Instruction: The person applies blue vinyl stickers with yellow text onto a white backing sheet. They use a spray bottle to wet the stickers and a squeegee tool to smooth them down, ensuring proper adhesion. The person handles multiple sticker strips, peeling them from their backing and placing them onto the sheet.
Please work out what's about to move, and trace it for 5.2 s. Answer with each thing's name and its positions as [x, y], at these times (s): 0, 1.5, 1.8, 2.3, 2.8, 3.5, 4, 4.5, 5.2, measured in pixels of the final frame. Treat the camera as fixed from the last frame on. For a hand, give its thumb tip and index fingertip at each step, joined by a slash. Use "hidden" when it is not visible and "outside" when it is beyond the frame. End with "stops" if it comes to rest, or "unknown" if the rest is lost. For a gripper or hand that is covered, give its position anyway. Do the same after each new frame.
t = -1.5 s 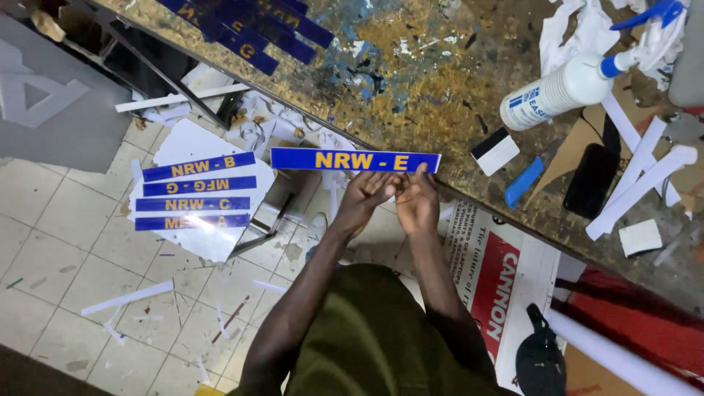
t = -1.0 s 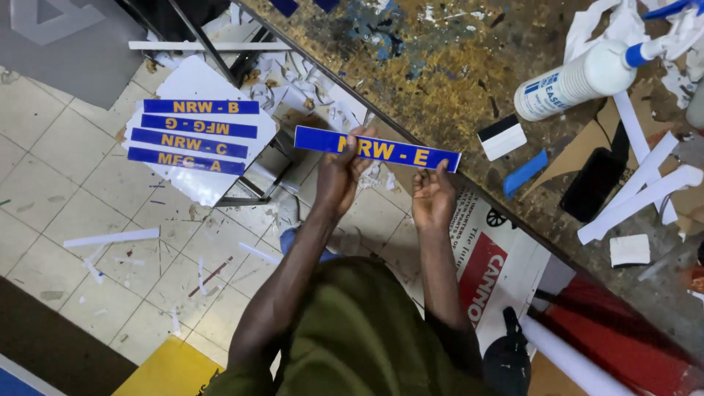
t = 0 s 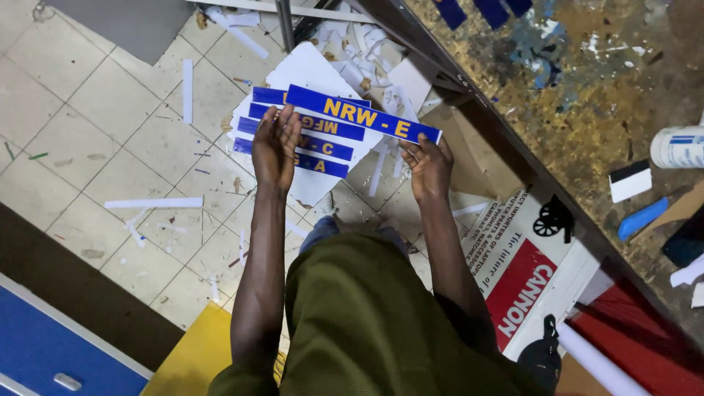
blue NRW - E sign strip: [364, 116] [316, 85] [315, 81] [314, 73] [321, 74] [310, 64] stops
left hand: [266, 117]/[276, 109] [263, 86]/[257, 72] [262, 88]/[260, 72] [267, 76]/[259, 46] [270, 63]/[261, 48] [252, 98]/[249, 90] [255, 96]/[254, 94] [253, 95]/[243, 81] [253, 81]/[242, 71]
right hand: [421, 133]/[423, 130] [370, 102]/[373, 86] [365, 108]/[373, 87] [367, 105]/[362, 91] [376, 97]/[371, 71] [387, 120]/[390, 109] [371, 119]/[373, 112] [369, 114]/[369, 105] [369, 94]/[370, 89]

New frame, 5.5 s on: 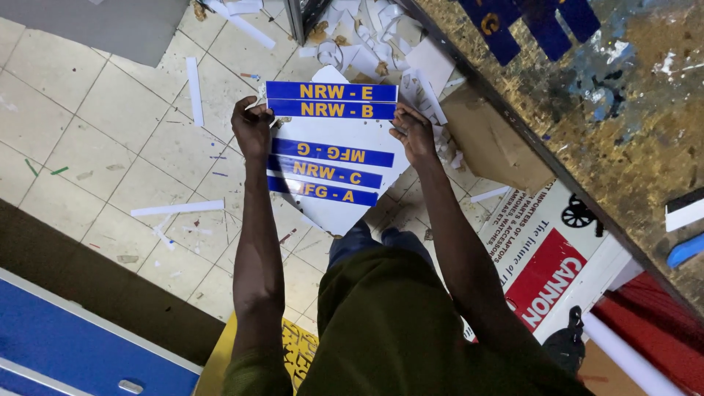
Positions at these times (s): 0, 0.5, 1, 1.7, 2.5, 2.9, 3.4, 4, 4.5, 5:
blue MFG - G sign strip: [332, 153] [332, 153] [329, 147] [329, 137] [333, 126] stops
left hand: [269, 108]/[257, 98] [258, 138]/[254, 130] [274, 147]/[267, 136] [267, 125]/[267, 129] [278, 118]/[278, 116] [276, 119]/[275, 116] [276, 120]/[264, 111] [263, 150]/[256, 140] [260, 168]/[260, 153] [260, 164]/[262, 152]
right hand: [398, 110]/[397, 102] [407, 147]/[404, 138] [395, 158]/[395, 149] [395, 151]/[393, 137] [396, 138]/[397, 126] [396, 136]/[397, 124] [398, 138]/[398, 124] [404, 161]/[401, 150] [391, 179]/[388, 171] [390, 174]/[390, 165]

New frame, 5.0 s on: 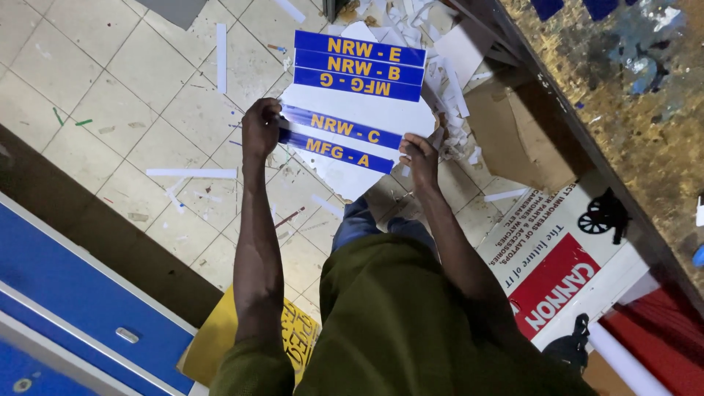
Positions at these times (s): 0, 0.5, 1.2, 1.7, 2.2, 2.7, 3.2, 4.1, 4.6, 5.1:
blue NRW - C sign strip: [341, 126] [353, 106] stops
blue MFG - A sign strip: [336, 152] [336, 152] [336, 152] [336, 152] [336, 149] [335, 152] [341, 152] [343, 137] [287, 115] [286, 115]
left hand: [276, 117]/[279, 104] [285, 110]/[291, 91] [291, 104]/[289, 89] [290, 103]/[282, 85] [278, 135]/[266, 127] [281, 136]/[276, 131] [285, 139]/[282, 137] [310, 176]/[311, 167] [295, 167]/[296, 164] [289, 159]/[288, 156]
right hand: [405, 142]/[406, 134] [416, 121]/[415, 110] [415, 117]/[414, 107] [418, 120]/[417, 110] [404, 164]/[405, 157] [394, 167]/[394, 160] [401, 162]/[402, 154] [393, 104]/[392, 86] [326, 155]/[321, 141] [333, 154]/[331, 142]

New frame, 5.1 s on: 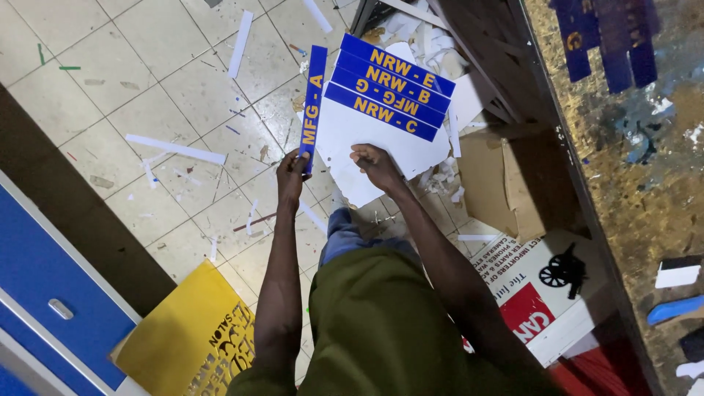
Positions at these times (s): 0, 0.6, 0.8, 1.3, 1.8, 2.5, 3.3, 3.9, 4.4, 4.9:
dark blue NRW - D sign strip: hidden hidden hidden outside outside outside outside [700, 146] outside outside
left hand: [307, 152]/[304, 149] [357, 123]/[329, 96] [472, 222]/[470, 182] [493, 222]/[493, 226] [522, 191]/[529, 198] [563, 11]/outside [686, 108]/[686, 92] outside outside outside/[703, 244]
right hand: [352, 157]/[351, 145] [400, 153]/[387, 149] [454, 168]/[428, 153] [491, 243]/[487, 215] [555, 212]/[513, 184] [583, 26]/[578, 10] [676, 109]/[675, 93] [680, 227]/[680, 216] [691, 252]/[693, 244] [699, 280]/[689, 266]

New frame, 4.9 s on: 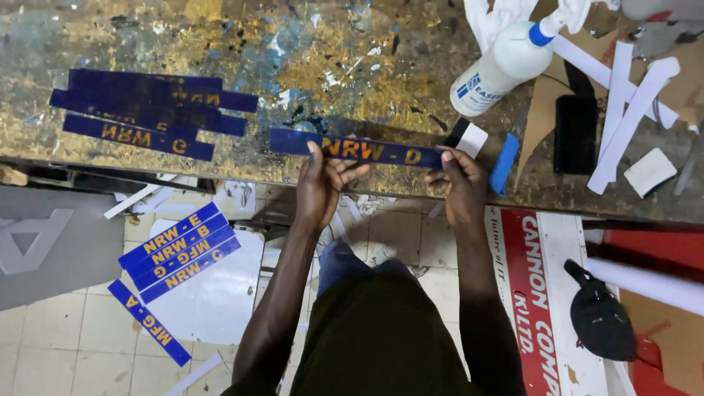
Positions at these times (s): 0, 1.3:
dark blue NRW - D sign strip: [361, 151] [425, 151]
left hand: [308, 142]/[342, 181] [393, 136]/[414, 138]
right hand: [447, 155]/[438, 149] [539, 169]/[525, 148]

